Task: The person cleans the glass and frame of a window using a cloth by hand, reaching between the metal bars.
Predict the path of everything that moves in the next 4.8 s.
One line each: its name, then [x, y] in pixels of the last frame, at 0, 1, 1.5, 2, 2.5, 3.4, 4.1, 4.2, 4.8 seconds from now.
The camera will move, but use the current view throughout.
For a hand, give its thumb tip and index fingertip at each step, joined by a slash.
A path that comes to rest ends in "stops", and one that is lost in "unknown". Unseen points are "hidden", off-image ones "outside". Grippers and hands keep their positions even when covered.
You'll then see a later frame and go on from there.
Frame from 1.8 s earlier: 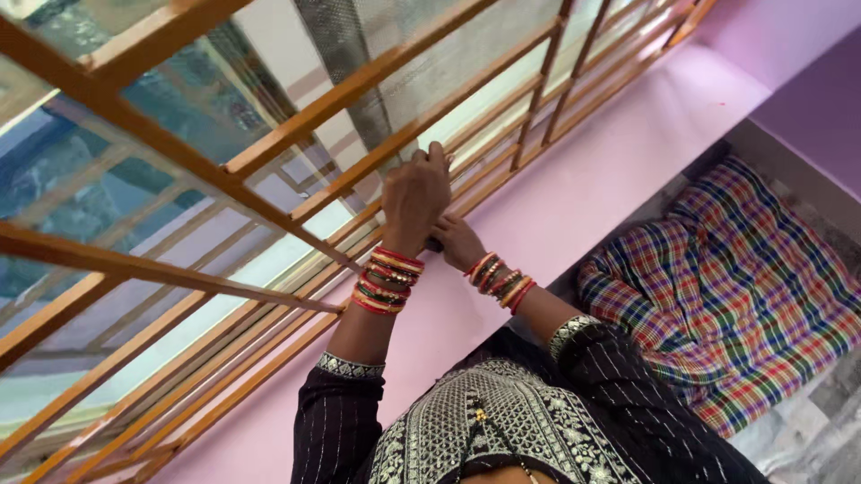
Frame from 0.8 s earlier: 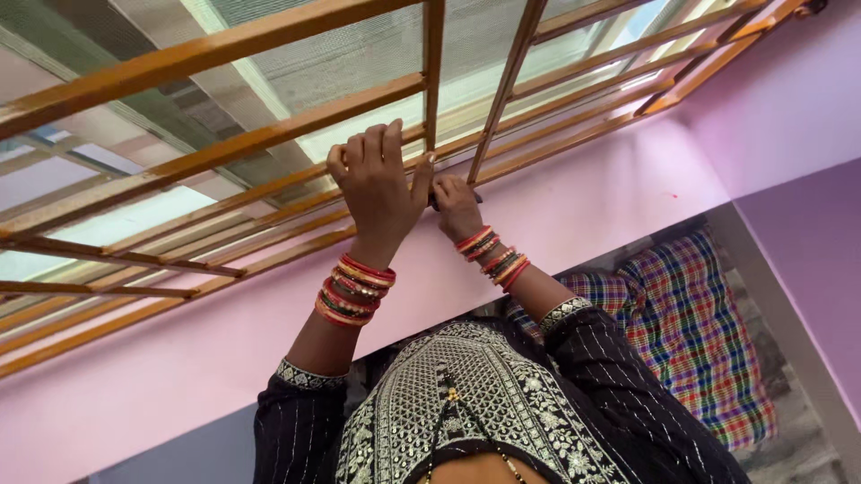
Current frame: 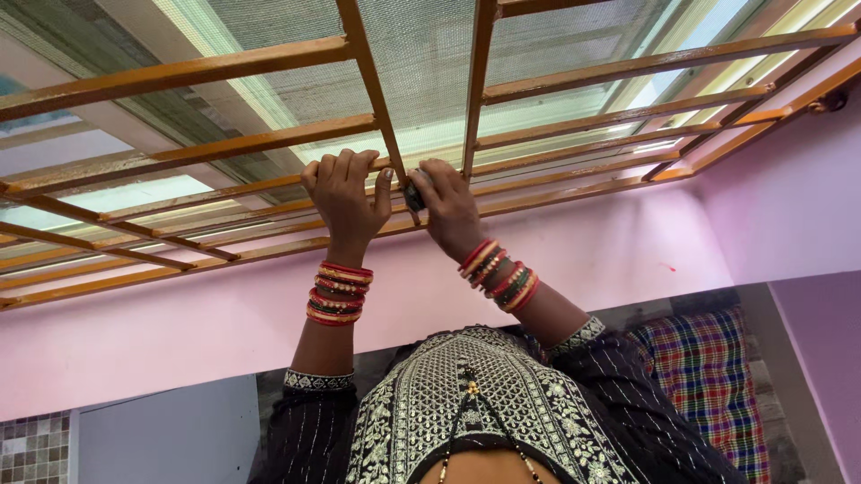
dark checkered cloth: [414, 195] [485, 177] [469, 125] [474, 64] [392, 83] [411, 212] [429, 191] [413, 193] [473, 186]
left hand: [388, 164]/[375, 156] [405, 159]/[391, 177] [410, 159]/[395, 176] [412, 161]/[398, 178] [420, 162]/[402, 180] [359, 170]/[360, 183] [385, 168]/[378, 178] [397, 163]/[387, 174] [460, 204]/[412, 179]
right hand: [427, 192]/[413, 169] [487, 175]/[482, 158] [483, 120]/[469, 113] [485, 56]/[469, 34] [411, 88]/[385, 73] [419, 215]/[411, 205] [443, 201]/[434, 185] [416, 198]/[412, 182] [493, 189]/[482, 173]

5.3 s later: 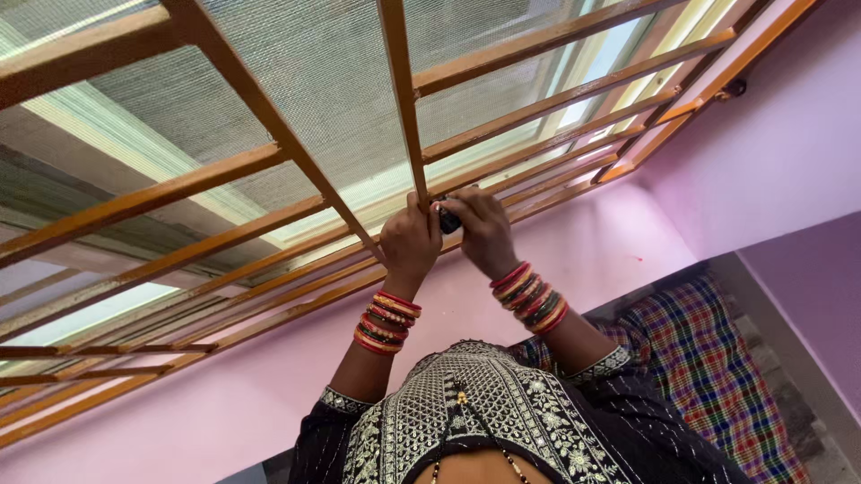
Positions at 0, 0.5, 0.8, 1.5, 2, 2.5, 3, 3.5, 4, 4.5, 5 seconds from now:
dark checkered cloth: [448, 218] [512, 182] [607, 136] [523, 153] [599, 117] [407, 195] [615, 113] [405, 154] [648, 60] [512, 109] outside
left hand: [438, 203]/[424, 196] [433, 197]/[414, 193] [415, 199]/[405, 202] [417, 200]/[411, 198] [402, 206]/[398, 207] [405, 205]/[398, 199] [393, 206]/[392, 205] [395, 189]/[399, 173] [377, 197]/[387, 190] [372, 194]/[381, 186] [369, 181]/[378, 157]
right hand: [460, 213]/[448, 202] [526, 194]/[513, 171] [621, 142]/[614, 122] [545, 158]/[528, 136] [613, 121]/[605, 100] [423, 202]/[413, 181] [627, 119]/[622, 98] [418, 158]/[408, 126] [653, 46]/[655, 27] [530, 105]/[517, 90] outside

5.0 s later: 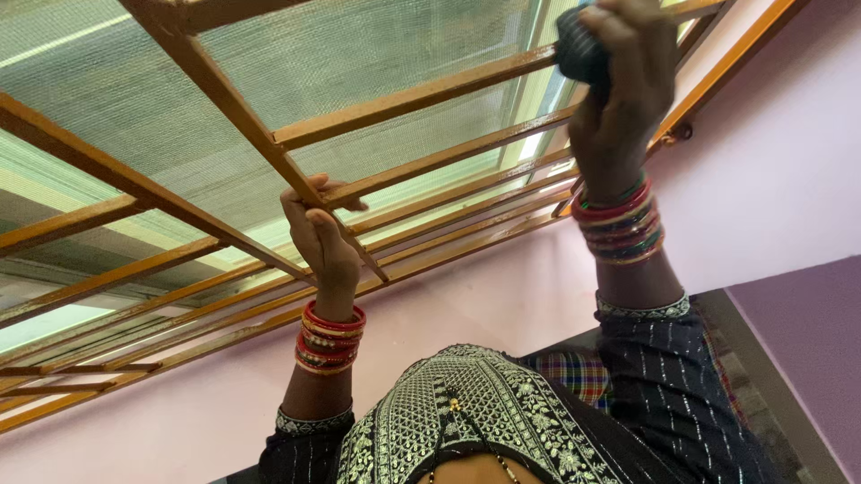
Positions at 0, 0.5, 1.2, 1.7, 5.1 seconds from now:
dark checkered cloth: [583, 46] [401, 102] [297, 131] [632, 31] hidden
left hand: [308, 214]/[323, 189] [309, 192]/[337, 181] [315, 190]/[341, 180] [301, 200]/[328, 187] [164, 8]/[246, 5]
right hand: [596, 44]/[588, 12] [414, 91]/[401, 65] [301, 147]/[299, 95] [630, 28]/outside unknown

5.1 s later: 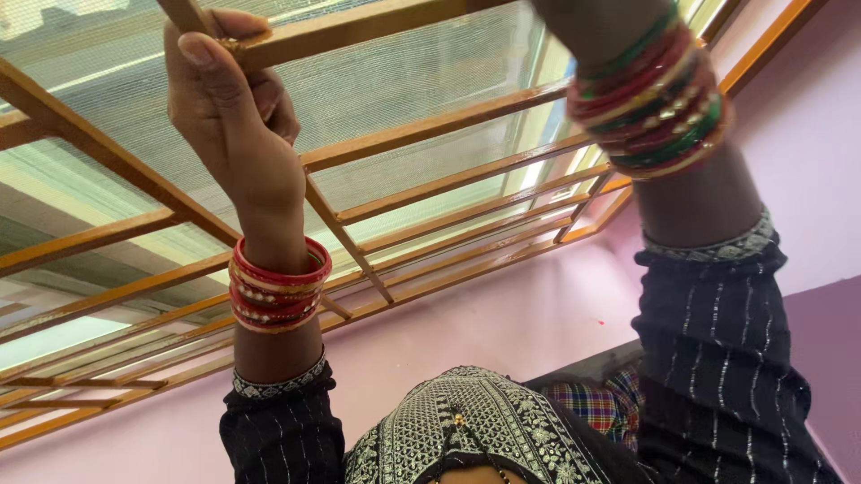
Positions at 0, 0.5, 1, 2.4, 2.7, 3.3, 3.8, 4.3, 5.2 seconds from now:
dark checkered cloth: hidden [702, 41] [653, 14] [442, 121] [431, 123] [373, 232] [362, 285] [287, 252] [137, 201]
sliding mesh window screen: [350, 114] [350, 114] [350, 114] outside outside stops
left hand: [190, 63]/[265, 56] [192, 101]/[244, 79] [350, 201]/[282, 160] [179, 179]/[137, 181] [295, 196]/[278, 151] [330, 262]/[296, 263] [308, 310]/[356, 262] [268, 278]/[254, 233] [209, 137]/[137, 165]

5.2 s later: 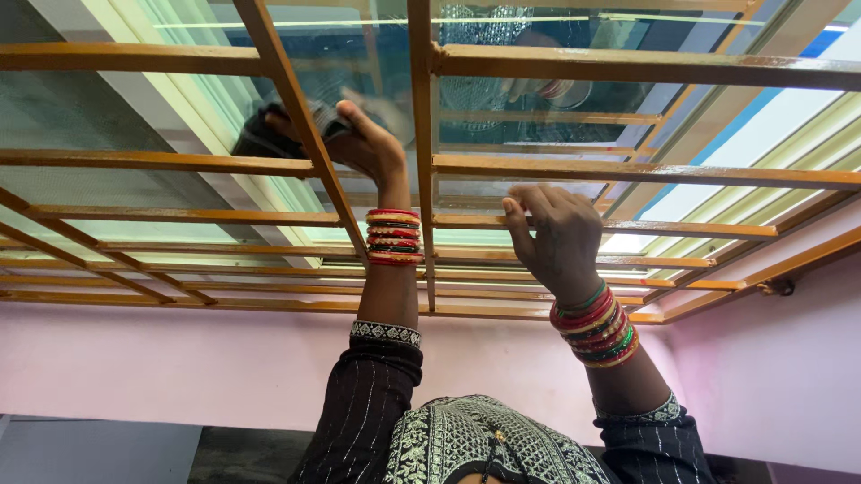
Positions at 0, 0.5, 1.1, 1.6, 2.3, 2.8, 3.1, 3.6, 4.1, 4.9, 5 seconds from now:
dark checkered cloth: [289, 132] [320, 93] [313, 57] [282, 13] [481, 37] [429, 13] [438, 28] [453, 52] [589, 90] [418, 125] [369, 132]
left hand: [364, 99]/[299, 103] [385, 89]/[332, 69] [443, 57]/[363, 32] [469, 34]/outside [524, 131]/[523, 32] [442, 110]/[411, 36] [426, 103]/[388, 58] [431, 141]/[393, 87] [444, 149]/[419, 107] [461, 160]/[434, 117] [410, 156]/[367, 121]
right hand: [509, 197]/[513, 199] [487, 204]/[503, 204] [470, 205]/[487, 187] [472, 207]/[474, 193] [496, 173]/[507, 158] [452, 87]/[450, 23] [591, 75]/[621, 45] [479, 114]/[478, 61] [536, 131]/[568, 76] [474, 185]/[465, 156] [473, 203]/[480, 182]

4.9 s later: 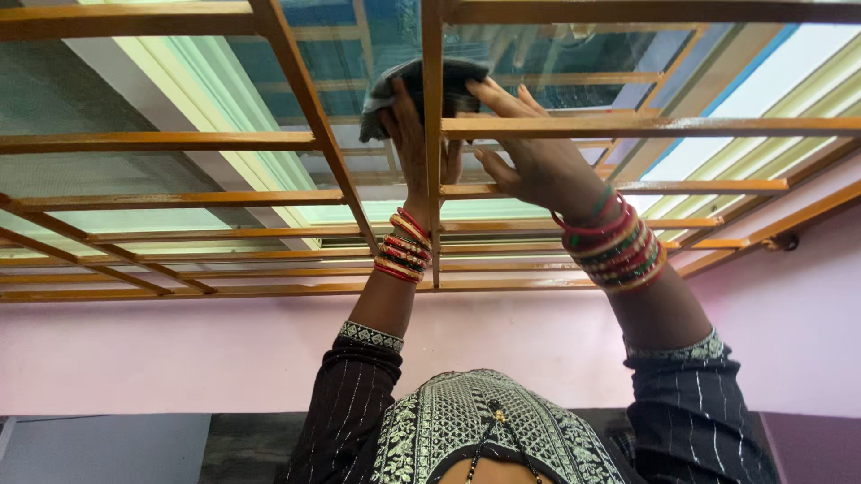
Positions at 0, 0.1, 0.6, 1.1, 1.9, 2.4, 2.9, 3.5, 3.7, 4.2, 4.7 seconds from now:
dark checkered cloth: [420, 94] [368, 106] [355, 59] [291, 175] [358, 68] [498, 122] [491, 81] [490, 120] [504, 147] [492, 156] [404, 154]
left hand: [463, 129]/[434, 85] [411, 128]/[366, 94] [390, 104]/[347, 57] [312, 141]/[288, 147] [416, 77]/[376, 40] [503, 175]/[516, 118] [458, 157]/[426, 95] [407, 134]/[386, 97] [401, 140]/[382, 108] [407, 178]/[388, 146] [403, 174]/[349, 150]
right hand: [482, 152]/[472, 122] [482, 170]/[488, 149] [465, 170]/[467, 152] [453, 174]/[464, 157] [539, 155]/[539, 150] [541, 196]/[537, 190] [499, 141]/[481, 97] [502, 168]/[476, 137] [503, 171]/[473, 171] [525, 159]/[498, 149] [469, 163]/[445, 155]

